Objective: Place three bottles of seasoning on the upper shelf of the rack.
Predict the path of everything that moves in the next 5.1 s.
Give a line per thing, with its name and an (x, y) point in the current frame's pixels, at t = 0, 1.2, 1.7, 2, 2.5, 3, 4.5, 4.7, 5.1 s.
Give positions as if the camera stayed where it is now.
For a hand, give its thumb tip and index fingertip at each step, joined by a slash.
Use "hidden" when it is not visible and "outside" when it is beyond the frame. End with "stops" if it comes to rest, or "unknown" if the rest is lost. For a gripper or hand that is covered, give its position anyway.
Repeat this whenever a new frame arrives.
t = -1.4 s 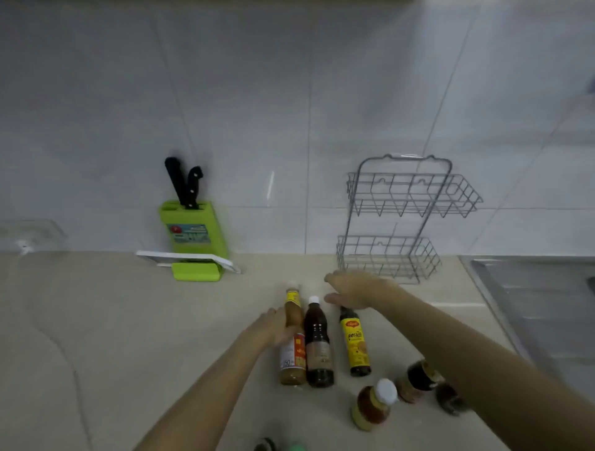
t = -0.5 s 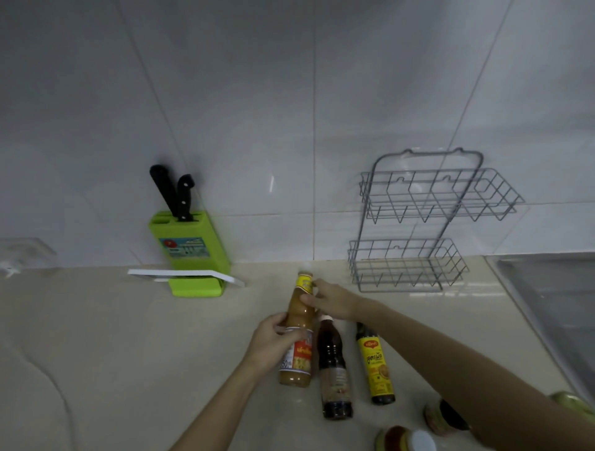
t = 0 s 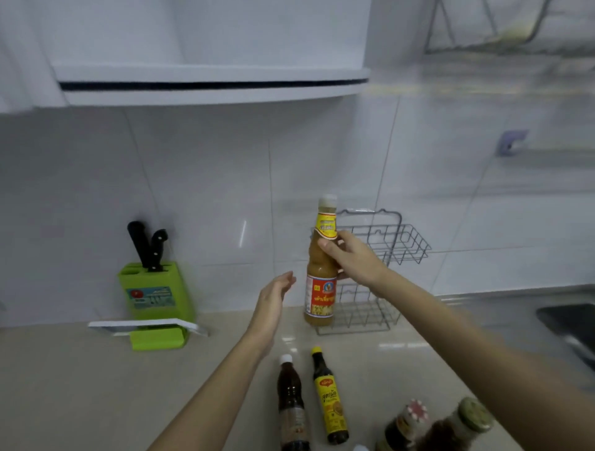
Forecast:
tall tan sauce bottle with red and yellow labels: (323, 265) (333, 218) (337, 222) stops
dark brown sauce bottle with white cap: (292, 405) (292, 405) (292, 405) (292, 405) (292, 405) (291, 398) (374, 214) (376, 210) (367, 227)
Maggi bottle with yellow cap and label: (329, 396) (329, 396) (329, 396) (329, 396) (329, 396) (330, 391) (421, 211) (407, 211) (392, 226)
left hand: (290, 278)/(296, 271) (312, 238)/(324, 240) (299, 270)/(299, 273) (296, 341)/(291, 344) (292, 358)/(289, 357) (297, 354)/(290, 344) (375, 177)/(373, 172) (377, 179)/(376, 177) (368, 193)/(369, 190)
right hand: (321, 238)/(324, 236) (331, 208)/(337, 201) (347, 225)/(348, 223) (318, 316)/(324, 319) (305, 357)/(315, 344) (311, 350)/(315, 343) (420, 167)/(424, 160) (402, 175)/(406, 166) (384, 194)/(386, 186)

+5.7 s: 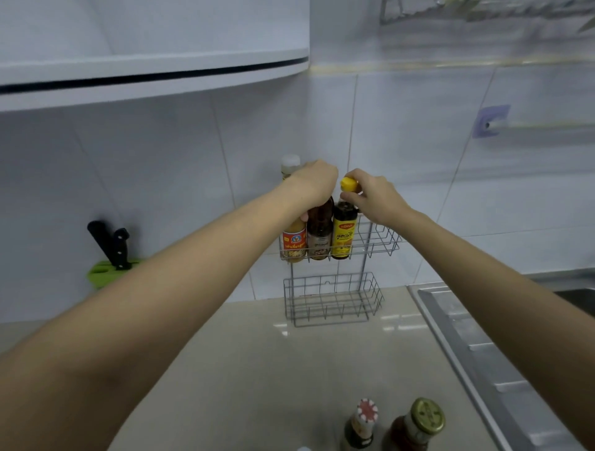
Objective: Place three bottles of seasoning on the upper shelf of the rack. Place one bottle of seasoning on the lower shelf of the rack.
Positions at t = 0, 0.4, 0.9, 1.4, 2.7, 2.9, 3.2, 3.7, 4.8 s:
red sauce bottle with gold cap: (412, 431) (412, 431) (412, 431) (412, 431) (371, 307) (352, 313) (333, 295) (325, 322) (303, 326)
left hand: (316, 188)/(320, 184) (320, 189)/(325, 177) (319, 197)/(326, 181) (360, 288)/(352, 291) (382, 334)/(383, 308) (373, 329)/(370, 310) (353, 309)/(344, 293) (342, 338)/(350, 327) (316, 321)/(312, 306)
right hand: (342, 193)/(346, 181) (344, 196)/(351, 184) (361, 217)/(361, 195) (396, 304)/(389, 301) (375, 277)/(393, 270) (350, 248)/(372, 255) (349, 244)/(359, 249) (316, 262)/(340, 260) (301, 269)/(304, 262)

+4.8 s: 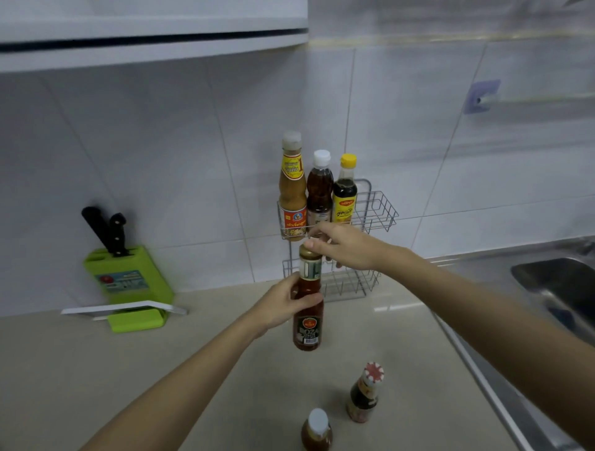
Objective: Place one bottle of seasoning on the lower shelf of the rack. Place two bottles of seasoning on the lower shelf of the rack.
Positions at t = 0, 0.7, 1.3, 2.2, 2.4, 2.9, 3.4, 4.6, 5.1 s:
red sauce bottle with gold cap: (309, 299) (284, 262) (294, 267) stops
small chili sauce bottle with white cap and yellow label: (317, 431) (317, 431) (317, 431) (317, 431) (317, 431) (317, 431) (317, 431) (321, 409) (324, 387)
left hand: (321, 294)/(316, 281) (295, 272)/(288, 254) (286, 280)/(289, 261) (288, 304)/(296, 280) (289, 303)/(296, 280) (299, 316)/(308, 304) (328, 362)/(343, 352) (333, 424)/(328, 408) (344, 390)/(329, 376)
right hand: (306, 243)/(307, 238) (290, 264)/(283, 245) (293, 269)/(296, 255) (296, 251)/(297, 244) (299, 255)/(299, 243) (325, 287)/(322, 282) (357, 373)/(359, 360) (341, 387)/(340, 358) (324, 357)/(340, 339)

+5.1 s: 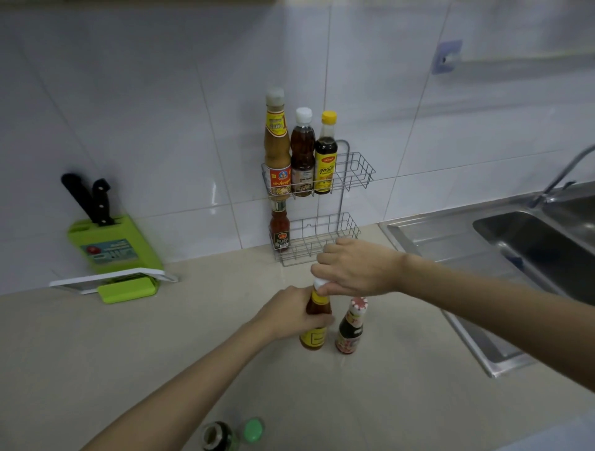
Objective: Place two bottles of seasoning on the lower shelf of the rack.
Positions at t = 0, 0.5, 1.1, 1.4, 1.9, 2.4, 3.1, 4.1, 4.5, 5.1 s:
small chili sauce bottle with white cap and yellow label: (317, 315) (314, 297) (313, 273) (317, 251) (306, 220) (301, 224) stops
oyster sauce bottle with red and white cap: (351, 326) (351, 326) (351, 326) (351, 326) (351, 326) (351, 326) (351, 326) (351, 324) (363, 319) (346, 291)
left hand: (334, 317)/(320, 309) (332, 295)/(322, 282) (325, 276)/(325, 262) (291, 267)/(297, 254) (284, 257)/(283, 245) (277, 259)/(280, 243) (282, 259)/(279, 236) (363, 339)/(355, 320) (388, 313)/(374, 307) (367, 276)/(356, 274)
right hand: (316, 287)/(329, 273) (298, 266)/(325, 255) (300, 251)/(314, 241) (315, 232)/(327, 229) (310, 219)/(315, 213) (300, 211)/(308, 207) (295, 207)/(304, 206) (359, 307)/(356, 296) (364, 276)/(373, 268) (333, 228)/(353, 235)

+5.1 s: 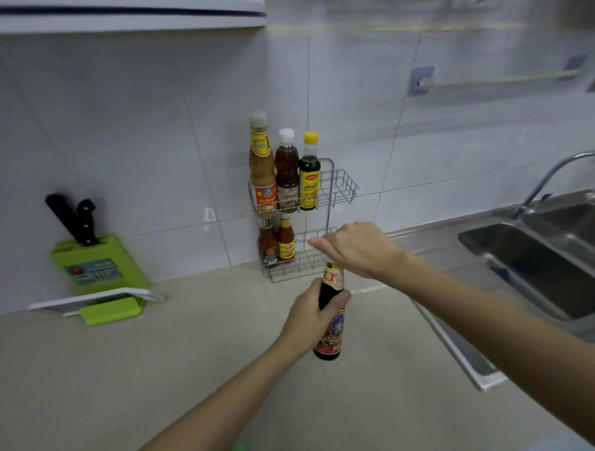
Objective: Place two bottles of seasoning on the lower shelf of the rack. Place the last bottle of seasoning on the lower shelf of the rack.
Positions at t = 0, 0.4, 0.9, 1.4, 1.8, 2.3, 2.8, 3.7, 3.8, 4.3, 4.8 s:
oyster sauce bottle with red and white cap: (331, 306) (338, 309) (335, 301) (323, 295) (317, 299) (307, 289) (320, 230) (300, 234) stops
left hand: (350, 291)/(340, 289) (355, 297)/(347, 290) (353, 289)/(341, 291) (341, 275)/(338, 275) (334, 274)/(335, 274) (322, 277)/(317, 269) (270, 270)/(256, 259) (267, 279)/(268, 255) (266, 279)/(268, 254) (267, 277)/(260, 260) (210, 357)/(227, 339)
right hand: (315, 244)/(335, 251) (321, 243)/(338, 259) (329, 244)/(326, 236) (320, 231)/(337, 230) (317, 231)/(325, 227) (302, 261)/(308, 261) (319, 223)/(327, 222) (300, 221)/(303, 218) (300, 221)/(303, 219) (317, 237)/(318, 220) (278, 381)/(272, 374)

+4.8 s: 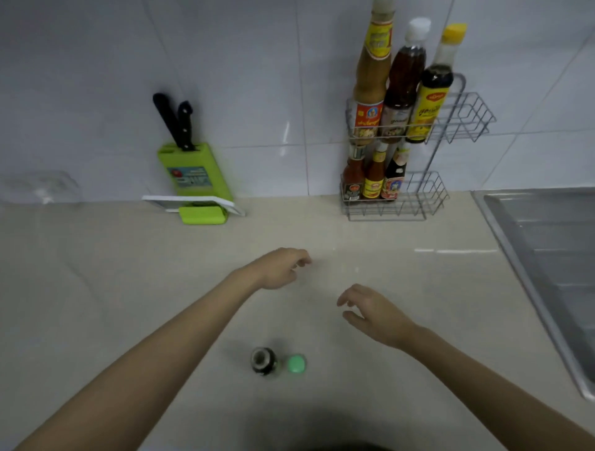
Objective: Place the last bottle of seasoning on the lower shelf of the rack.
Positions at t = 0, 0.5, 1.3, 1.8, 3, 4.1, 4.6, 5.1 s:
small dark bottle with green label: (264, 361) (264, 361) (322, 306) (353, 297) (353, 289) (375, 269) (399, 227) (427, 174)
green bottle cap: (296, 364) (296, 364) (344, 277) (368, 257) (369, 252) hidden (413, 195) (438, 161)
left hand: (283, 277)/(299, 265) (259, 408)/(265, 349) (335, 324)/(325, 303) (369, 312)/(360, 298) (368, 297)/(361, 286) (383, 278)/(370, 268) (415, 238)/(410, 223) (342, 185)/(340, 189)
right hand: (343, 317)/(338, 308) (293, 382)/(285, 350) (349, 285)/(339, 264) (374, 262)/(356, 243) (363, 256)/(366, 238) (401, 241)/(398, 231) (410, 202)/(407, 212) (434, 169)/(437, 168)

